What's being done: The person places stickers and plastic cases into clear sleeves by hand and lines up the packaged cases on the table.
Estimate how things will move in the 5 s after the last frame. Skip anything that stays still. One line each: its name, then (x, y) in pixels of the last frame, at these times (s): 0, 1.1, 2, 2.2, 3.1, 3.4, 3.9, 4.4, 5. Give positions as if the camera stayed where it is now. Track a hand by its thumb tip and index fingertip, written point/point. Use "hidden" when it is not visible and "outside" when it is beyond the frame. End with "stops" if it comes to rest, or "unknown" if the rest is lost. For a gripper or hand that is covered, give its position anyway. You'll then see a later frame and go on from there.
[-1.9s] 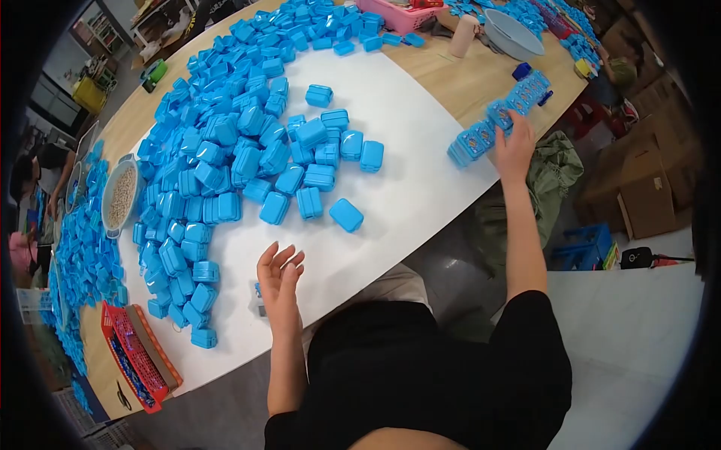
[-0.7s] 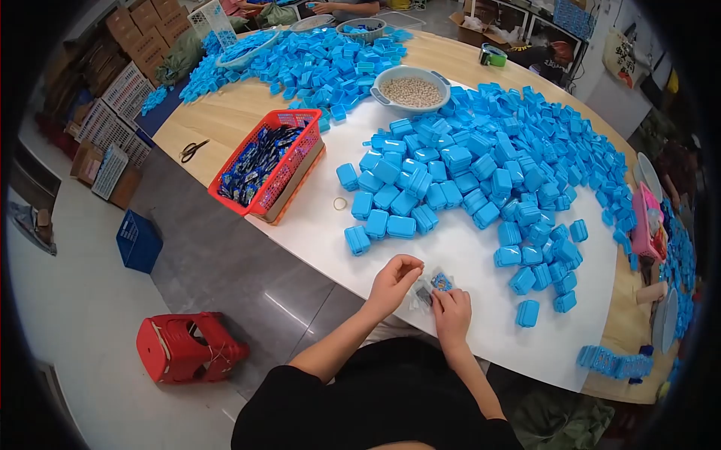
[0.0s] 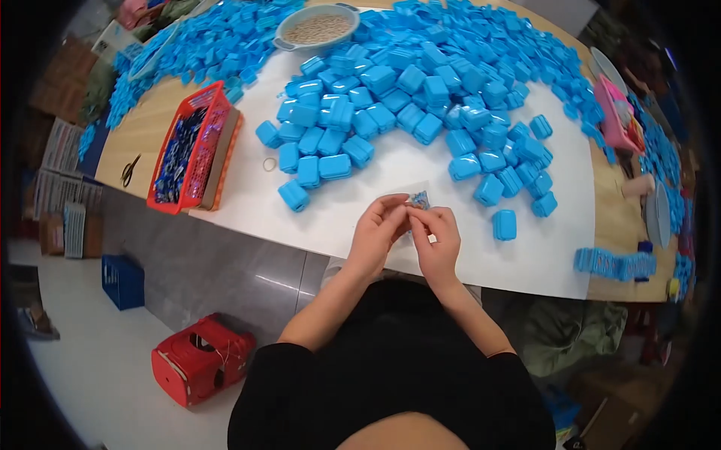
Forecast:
blue plastic case: (505, 225) (466, 228) (476, 219) (475, 221) (469, 224) (466, 228) (466, 215) stops
clear sleeve with cartoon sticker: (418, 199) (467, 188) (463, 197) (463, 199) (459, 210) (464, 206) (471, 213) stops
left hand: (402, 212)/(405, 199) (441, 178)/(449, 176) (478, 223)/(462, 175) (477, 229)/(458, 179) (467, 229)/(448, 179) (465, 220)/(446, 174) (471, 224)/(469, 190) (474, 221)/(467, 188) (469, 216)/(465, 193)
right hand: (417, 221)/(417, 211) (467, 247)/(485, 215) (464, 237)/(495, 209) (471, 235)/(497, 215) (465, 241)/(489, 215) (471, 246)/(495, 210) (474, 244)/(493, 215) (476, 241)/(498, 221) (479, 250)/(501, 232)

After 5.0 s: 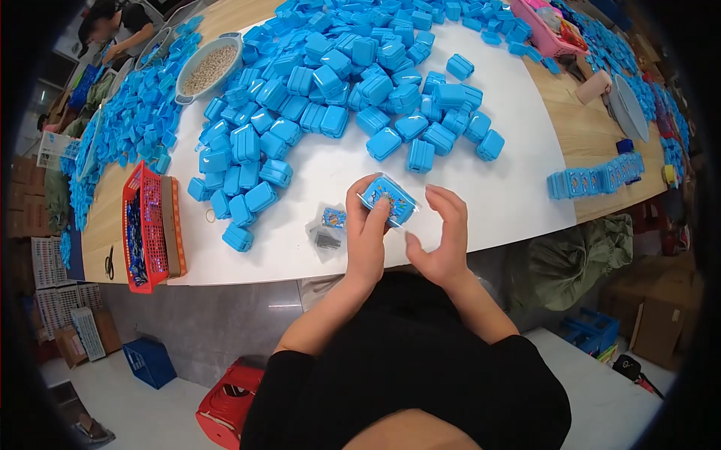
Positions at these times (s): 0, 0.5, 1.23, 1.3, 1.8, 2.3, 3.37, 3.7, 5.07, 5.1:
blue plastic case: (389, 201) (387, 200) (602, 185) (599, 179) hidden hidden hidden hidden hidden hidden
clear sleeve with cartoon sticker: (389, 201) (387, 200) (602, 185) (599, 179) hidden hidden hidden hidden hidden hidden
clear sleeve with cartoon sticker: hidden hidden hidden hidden hidden (317, 227) (358, 194) (353, 205) (345, 220) (345, 220)
left hand: (383, 202)/(375, 177) (387, 202)/(376, 178) (427, 220)/(414, 185) (425, 223)/(413, 188) (325, 224)/(317, 201) (289, 239)/(285, 224) (265, 223)/(263, 213) (273, 222)/(273, 214) (332, 229)/(327, 216) (332, 229)/(328, 216)
right hand: (410, 232)/(424, 206) (407, 223)/(416, 201) (597, 188)/(611, 181) (597, 187)/(609, 179) (384, 228)/(379, 213) (335, 236)/(332, 228) (372, 212)/(372, 194) (364, 211)/(358, 197) (357, 215)/(352, 211) (358, 215)/(353, 211)

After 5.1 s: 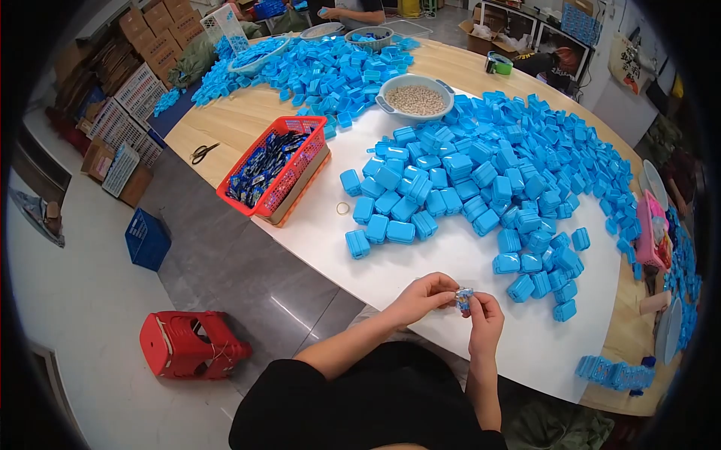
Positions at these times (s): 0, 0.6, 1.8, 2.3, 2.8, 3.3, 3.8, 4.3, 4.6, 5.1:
blue plastic case: (520, 288) (520, 288) (526, 290) (523, 301) (502, 307) (487, 305) stops
clear sleeve with cartoon sticker: (463, 298) (470, 299) (440, 272) (451, 275) (463, 255) (491, 281) (492, 282) (495, 283) (493, 281) (489, 280)
left hand: (452, 298)/(454, 288) (458, 300)/(462, 293) (436, 269)/(436, 266) (445, 273)/(442, 272) (449, 251)/(450, 251) (484, 292)/(490, 272) (496, 293)/(497, 274) (495, 295)/(495, 280) (497, 295)/(495, 275) (494, 298)/(491, 281)
right hand: (473, 301)/(471, 296) (472, 307)/(469, 303) (516, 298)/(535, 286) (517, 312)/(534, 294) (492, 325)/(517, 301) (477, 320)/(503, 298) (484, 322)/(510, 307) unknown

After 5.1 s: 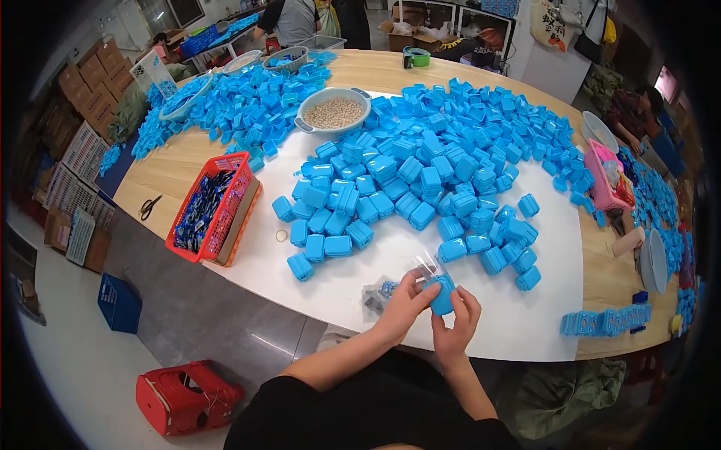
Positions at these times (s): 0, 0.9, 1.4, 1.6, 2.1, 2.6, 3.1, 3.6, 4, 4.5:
clear sleeve with cartoon sticker: (429, 272) (433, 281) (439, 282) (436, 280) (432, 280) (438, 282) stops
left hand: (437, 289)/(433, 273) (438, 296)/(432, 273) (441, 295)/(432, 260) (439, 299)/(427, 262) (440, 296)/(428, 257) (448, 299)/(445, 261) (445, 292)/(446, 265) (441, 289)/(442, 264) stops

